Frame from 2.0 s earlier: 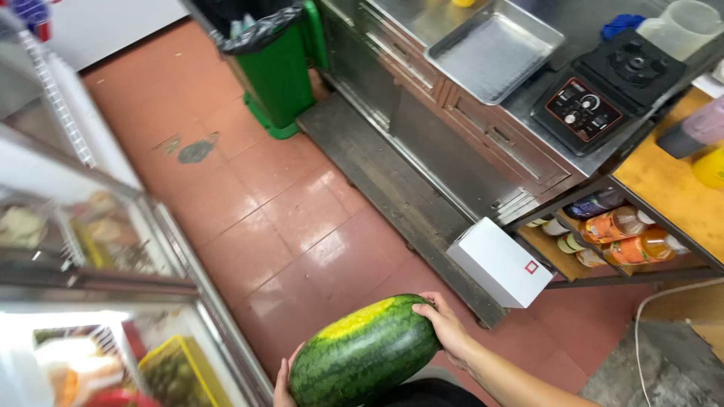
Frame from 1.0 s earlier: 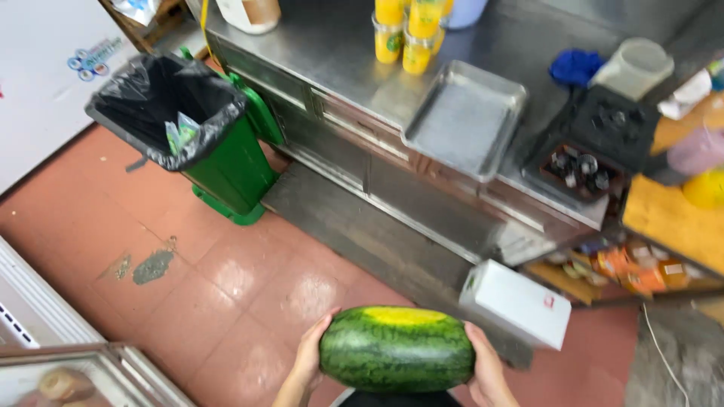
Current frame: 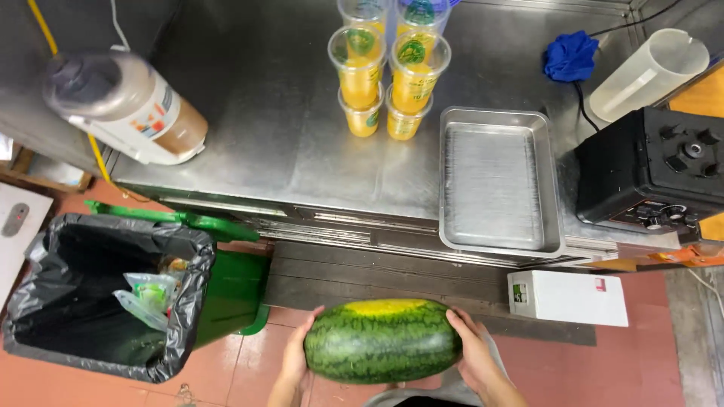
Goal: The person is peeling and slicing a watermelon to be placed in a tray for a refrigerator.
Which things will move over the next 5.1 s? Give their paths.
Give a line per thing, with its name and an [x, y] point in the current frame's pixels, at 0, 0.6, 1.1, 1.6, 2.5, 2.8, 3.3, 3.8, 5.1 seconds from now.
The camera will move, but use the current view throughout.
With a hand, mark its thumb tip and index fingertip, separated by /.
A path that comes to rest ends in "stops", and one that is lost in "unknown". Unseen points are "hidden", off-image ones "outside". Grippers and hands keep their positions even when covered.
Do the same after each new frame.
oblong green watermelon: [382, 340] [351, 188] [356, 152] [348, 160] [348, 160] [348, 160] [348, 160] [348, 160] [332, 157]
stack of plastic juice cups: [360, 85] [360, 85] [360, 85] [360, 85] [327, 67] [309, 25] outside outside outside
stack of plastic juice cups: [413, 87] [413, 87] [413, 87] [413, 87] [423, 71] [464, 42] [468, 25] [447, 18] [447, 18]
stack of plastic juice cups: [365, 17] [365, 17] [365, 17] [365, 17] [365, 17] [365, 17] [365, 17] [359, 24] outside
stack of plastic juice cups: [421, 16] [421, 16] [421, 16] [421, 16] [421, 16] [421, 16] [421, 16] outside [340, 13]
left hand: [307, 319]/[324, 309] [299, 145]/[307, 158] [299, 118]/[298, 119] [325, 110]/[320, 99] [318, 87]/[321, 86] [301, 55]/[301, 54] [333, 22]/[324, 15] [341, 53]/[346, 70] [283, 107]/[283, 105]
right hand: [453, 315]/[449, 310] [413, 160]/[411, 169] [399, 119]/[399, 142] [405, 119]/[410, 127] [428, 94]/[422, 96] [469, 70]/[460, 74] [459, 64]/[459, 63] [422, 64]/[412, 70] [379, 105]/[391, 95]

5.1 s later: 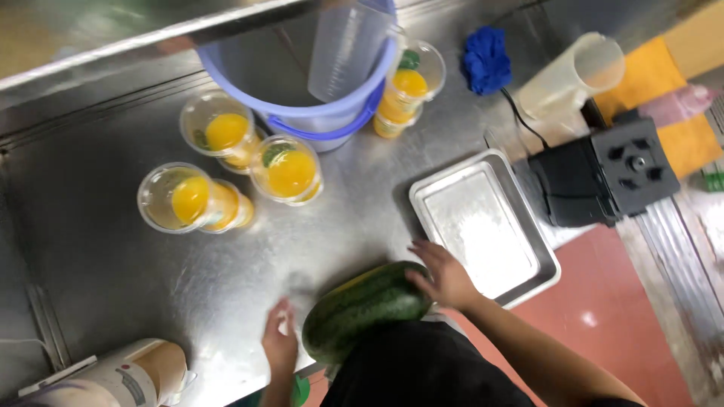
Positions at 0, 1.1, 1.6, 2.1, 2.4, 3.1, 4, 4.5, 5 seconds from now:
oblong green watermelon: [364, 308] [339, 259] [338, 273] [345, 276] [343, 276] [347, 278] [344, 278] [335, 270] [346, 286]
black-handled kitchen knife: hidden [522, 170] [516, 173] [540, 153] [478, 261] [436, 271] [419, 257] [423, 262] [405, 249]
left hand: [290, 307]/[283, 295] [386, 256]/[375, 237] [375, 255]/[359, 243] [382, 266]/[367, 252] [383, 258]/[366, 246] [382, 256]/[361, 241] [379, 252]/[358, 236] [368, 241]/[345, 227] [363, 250]/[325, 238]
right hand: [409, 276]/[410, 249] [522, 235]/[540, 214] [512, 181]/[517, 183] [525, 175]/[529, 177] [476, 264]/[465, 271] [444, 285]/[439, 297] [425, 271]/[419, 287] [430, 270]/[425, 287] [410, 250]/[413, 266]

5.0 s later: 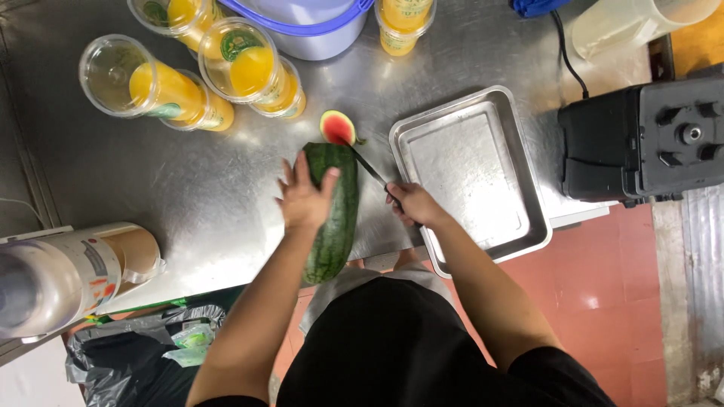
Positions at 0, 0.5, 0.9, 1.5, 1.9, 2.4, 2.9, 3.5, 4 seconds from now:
oblong green watermelon: [328, 211] [331, 204] [339, 202] [334, 207] [306, 206] [316, 208] [312, 203] [312, 207] [314, 213]
black-handled kitchen knife: [379, 179] [396, 186] [387, 174] [416, 195] [423, 215] [414, 224] [386, 196] [388, 199] [464, 195]
left hand: [335, 171]/[297, 151] [368, 208]/[355, 147] [357, 198]/[354, 142] [349, 189]/[330, 139] [265, 190]/[220, 194] [328, 196]/[313, 173] stops
right hand: [390, 184]/[390, 202] [410, 199]/[404, 219] [394, 182]/[391, 200] [421, 200]/[412, 215] [437, 226]/[420, 242] [426, 227]/[416, 241] [398, 211]/[394, 227] [396, 197]/[389, 215] [463, 216]/[474, 215]

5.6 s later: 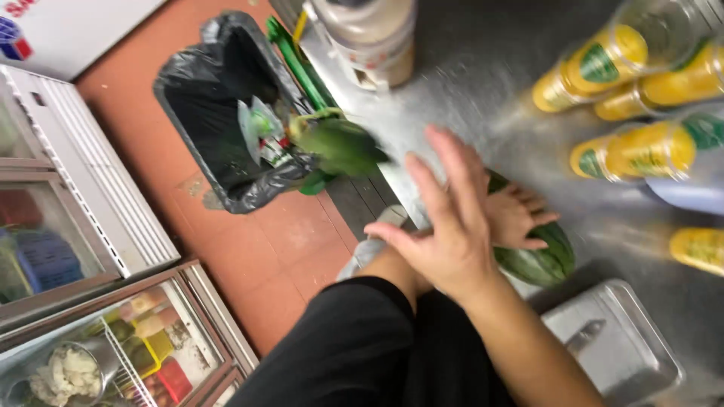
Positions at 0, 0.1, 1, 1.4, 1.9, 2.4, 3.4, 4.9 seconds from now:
oblong green watermelon: [523, 232] [510, 236] [451, 200] [450, 195] [497, 220] [493, 219] [489, 215] [428, 225]
black-handled kitchen knife: [580, 340] [580, 340] [580, 340] [580, 340] [580, 340] [635, 347] [586, 250] [608, 238]
round watermelon end slice: [339, 145] [286, 139] hidden hidden hidden hidden hidden hidden
left hand: [503, 206]/[538, 200] [534, 250]/[548, 219] [397, 138]/[406, 153] [444, 183]/[432, 140] [456, 258]/[522, 185] [464, 260]/[509, 193] [479, 256]/[488, 189] [397, 271]/[393, 202]
right hand: [388, 219]/[436, 168] [400, 216]/[431, 176] [473, 218]/[508, 217] [487, 220]/[498, 216] [488, 244]/[478, 237] [506, 333]/[519, 335] [472, 278]/[481, 278] [457, 241]/[450, 249]

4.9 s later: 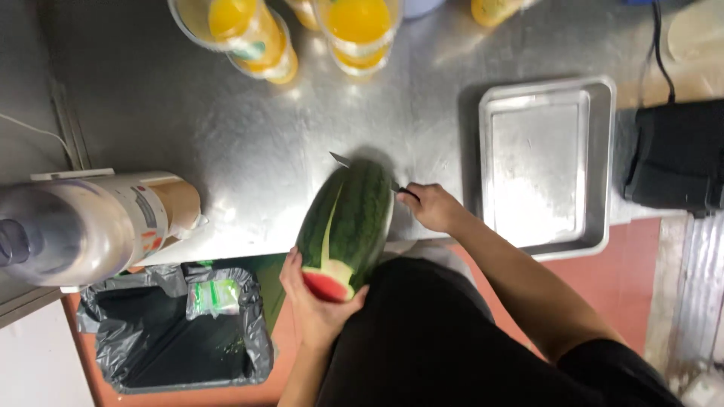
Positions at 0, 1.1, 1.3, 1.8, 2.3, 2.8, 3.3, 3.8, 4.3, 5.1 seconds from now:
oblong green watermelon: [345, 230] [346, 201] [346, 202] [342, 202] [345, 210] [339, 216] [324, 227] [335, 209] [327, 196] [336, 195]
black-handled kitchen knife: [379, 181] [383, 183] [372, 186] [364, 236] [351, 212] [373, 184] [379, 172] [390, 170] [343, 238] [349, 200]
left hand: [365, 285]/[295, 254] [381, 253]/[309, 196] [380, 251]/[319, 198] [379, 237]/[306, 205] [382, 247]/[308, 220] [364, 266]/[288, 236] [335, 290]/[263, 255] [360, 259]/[279, 209] [373, 227]/[287, 194] [369, 234]/[287, 208]
right hand: [399, 195]/[406, 201] [401, 215]/[406, 214] [396, 223]/[402, 216] [398, 270]/[407, 246] [389, 242]/[398, 227] [394, 206]/[400, 208] [393, 192]/[394, 196] [399, 191]/[401, 202] [377, 270]/[389, 244] [381, 232]/[391, 223]

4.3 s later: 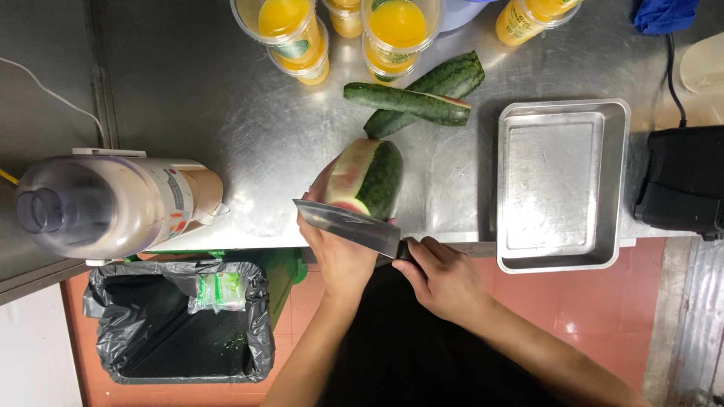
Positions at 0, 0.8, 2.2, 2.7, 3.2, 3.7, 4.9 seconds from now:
oblong green watermelon: [356, 187] [362, 189] [357, 199] [367, 192] [369, 191] [370, 192] [383, 172]
black-handled kitchen knife: [364, 232] [373, 195] [407, 165] [421, 183] [396, 199] [396, 176] [410, 155]
thin green rind strip: hidden hidden hidden [416, 203] [450, 177] stops
left hand: [397, 222]/[319, 181] [389, 230]/[314, 196] [367, 251]/[297, 209] [388, 240]/[318, 190] [393, 237]/[326, 186] [393, 237]/[328, 186] [388, 224]/[372, 141]
right hand: [397, 264]/[410, 241] [403, 227]/[412, 221] [418, 181]/[418, 192] [434, 200]/[429, 211] [430, 231]/[435, 226] [423, 205]/[432, 208] [416, 182]/[412, 191]

